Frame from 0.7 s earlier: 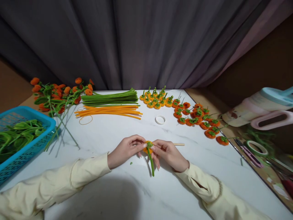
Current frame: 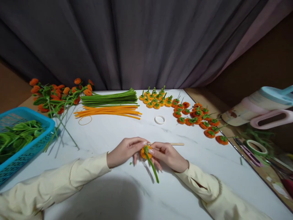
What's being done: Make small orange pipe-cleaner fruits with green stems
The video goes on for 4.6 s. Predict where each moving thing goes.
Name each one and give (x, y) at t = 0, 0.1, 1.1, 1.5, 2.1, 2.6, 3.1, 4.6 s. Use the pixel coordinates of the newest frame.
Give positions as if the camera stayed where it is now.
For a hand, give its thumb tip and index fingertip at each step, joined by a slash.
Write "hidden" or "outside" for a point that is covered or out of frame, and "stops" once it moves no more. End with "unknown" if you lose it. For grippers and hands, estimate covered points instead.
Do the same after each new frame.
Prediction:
orange pipe-cleaner fruit with green stem: (146, 153) (147, 153) (143, 148) (143, 149) (144, 150) (145, 152) (141, 136) (137, 139)
thin wooden stick: (167, 144) (167, 144) (167, 144) (167, 144) (167, 144) (167, 144) (167, 144) (150, 164)
left hand: (146, 143)/(150, 142) (148, 146)/(151, 145) (143, 145)/(146, 143) (145, 141)/(146, 145) (144, 149)/(146, 146) (145, 151)/(146, 148) (141, 136)/(140, 133) (142, 144)/(140, 136)
right hand: (149, 150)/(149, 156) (149, 150)/(149, 155) (151, 145)/(151, 151) (152, 146)/(151, 153) (153, 148)/(153, 154) (152, 160)/(155, 168) (164, 142)/(160, 138) (141, 144)/(140, 133)

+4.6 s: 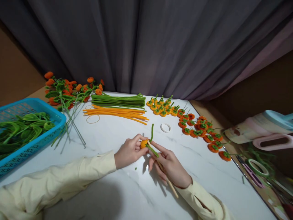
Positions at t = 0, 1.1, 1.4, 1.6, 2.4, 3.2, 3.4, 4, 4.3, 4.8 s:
orange pipe-cleaner fruit with green stem: (146, 145) (146, 144) (146, 144) (146, 144) (147, 145) (148, 144) (147, 142) (146, 142) (147, 149) (146, 155)
thin wooden stick: (164, 173) (167, 175) (166, 174) hidden hidden hidden hidden (178, 159) (177, 159) (176, 159)
left hand: (150, 150)/(148, 143) (153, 148)/(146, 142) (154, 149)/(150, 137) (154, 149)/(151, 140) (146, 142)/(147, 139) (149, 141)/(149, 139) (150, 144)/(149, 138) (145, 141)/(150, 140) (146, 146)/(154, 146) (146, 151)/(152, 151)
right hand: (151, 151)/(147, 139) (153, 154)/(147, 144) (156, 155)/(145, 151) (155, 156)/(145, 156) (162, 163)/(147, 144) (163, 159)/(148, 141) (161, 157)/(147, 138) (169, 158)/(162, 154) (165, 157)/(157, 151) (159, 158)/(148, 151)

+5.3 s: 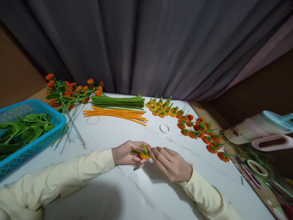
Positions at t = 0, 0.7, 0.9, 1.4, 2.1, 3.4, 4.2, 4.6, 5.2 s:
orange pipe-cleaner fruit with green stem: (144, 154) (146, 149) (146, 150) (145, 152) (145, 151) (153, 146) (153, 150) (154, 147) (151, 154)
left hand: (145, 151)/(151, 150) (150, 148)/(149, 145) (149, 149)/(150, 146) (144, 153)/(147, 146) (145, 152)/(148, 146) (154, 149)/(149, 165) (149, 157)/(144, 159) (153, 146)/(151, 142) (152, 149)/(150, 148)
right hand: (157, 162)/(148, 154) (156, 161)/(153, 158) (157, 162)/(152, 159) (152, 158)/(151, 163) (148, 156)/(147, 162) (157, 151)/(154, 156) (155, 156)/(155, 161) (153, 154)/(149, 160) (160, 154)/(156, 157)

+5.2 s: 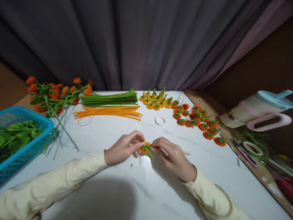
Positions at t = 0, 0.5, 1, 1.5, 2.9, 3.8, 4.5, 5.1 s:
orange pipe-cleaner fruit with green stem: (146, 149) (144, 148) (144, 151) (146, 159) (147, 153) (145, 150) (146, 149) (147, 150)
left hand: (146, 143)/(144, 143) (144, 142)/(142, 143) (145, 144)/(144, 147) (147, 150)/(146, 153) (150, 147)/(151, 148) (148, 143)/(146, 145) (146, 145)/(143, 144) (147, 149)/(144, 147)
right hand: (154, 148)/(151, 151) (151, 148)/(148, 152) (158, 155)/(149, 153) (159, 158)/(155, 160) (154, 146)/(153, 150) (152, 153)/(148, 156) (156, 148)/(150, 150) (158, 145)/(150, 146)

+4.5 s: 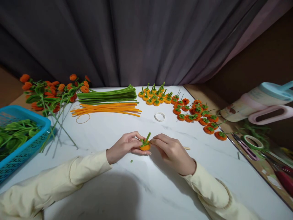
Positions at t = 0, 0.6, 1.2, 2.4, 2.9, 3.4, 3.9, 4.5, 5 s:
orange pipe-cleaner fruit with green stem: (145, 145) (146, 146) (144, 141) (142, 139) (144, 146) (143, 145) (143, 146) (142, 139) (140, 138)
thin wooden stick: (172, 145) (172, 145) (168, 145) (168, 161) (172, 143) (174, 146) (175, 151) (167, 150) (161, 150)
right hand: (155, 144)/(150, 146) (157, 141)/(149, 142) (170, 147)/(165, 146) (157, 143)/(151, 134) (165, 147)/(150, 140) (158, 148)/(149, 144) (160, 151)/(152, 149) (159, 153)/(146, 143) (163, 153)/(150, 142)

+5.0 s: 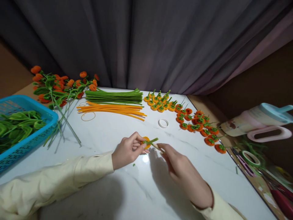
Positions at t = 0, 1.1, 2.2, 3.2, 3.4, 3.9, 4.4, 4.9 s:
orange pipe-cleaner fruit with green stem: (146, 142) (150, 146) (151, 152) (148, 148) (147, 146) (147, 148) (147, 147) (151, 143)
thin wooden stick: (168, 157) (164, 165) (167, 162) (167, 154) (168, 163) hidden hidden hidden
left hand: (150, 146)/(143, 144) (153, 150)/(154, 141) (153, 156)/(157, 148) (154, 154)/(153, 146) (151, 152)/(150, 142) (148, 154)/(151, 144) (151, 152)/(149, 144) (149, 137)/(156, 141)
right hand: (168, 160)/(156, 147) (157, 145)/(154, 150) (154, 148)/(154, 149) (161, 146)/(153, 139) (159, 154)/(150, 146) (157, 164)/(145, 147) (160, 163)/(145, 146) (159, 152)/(149, 139)

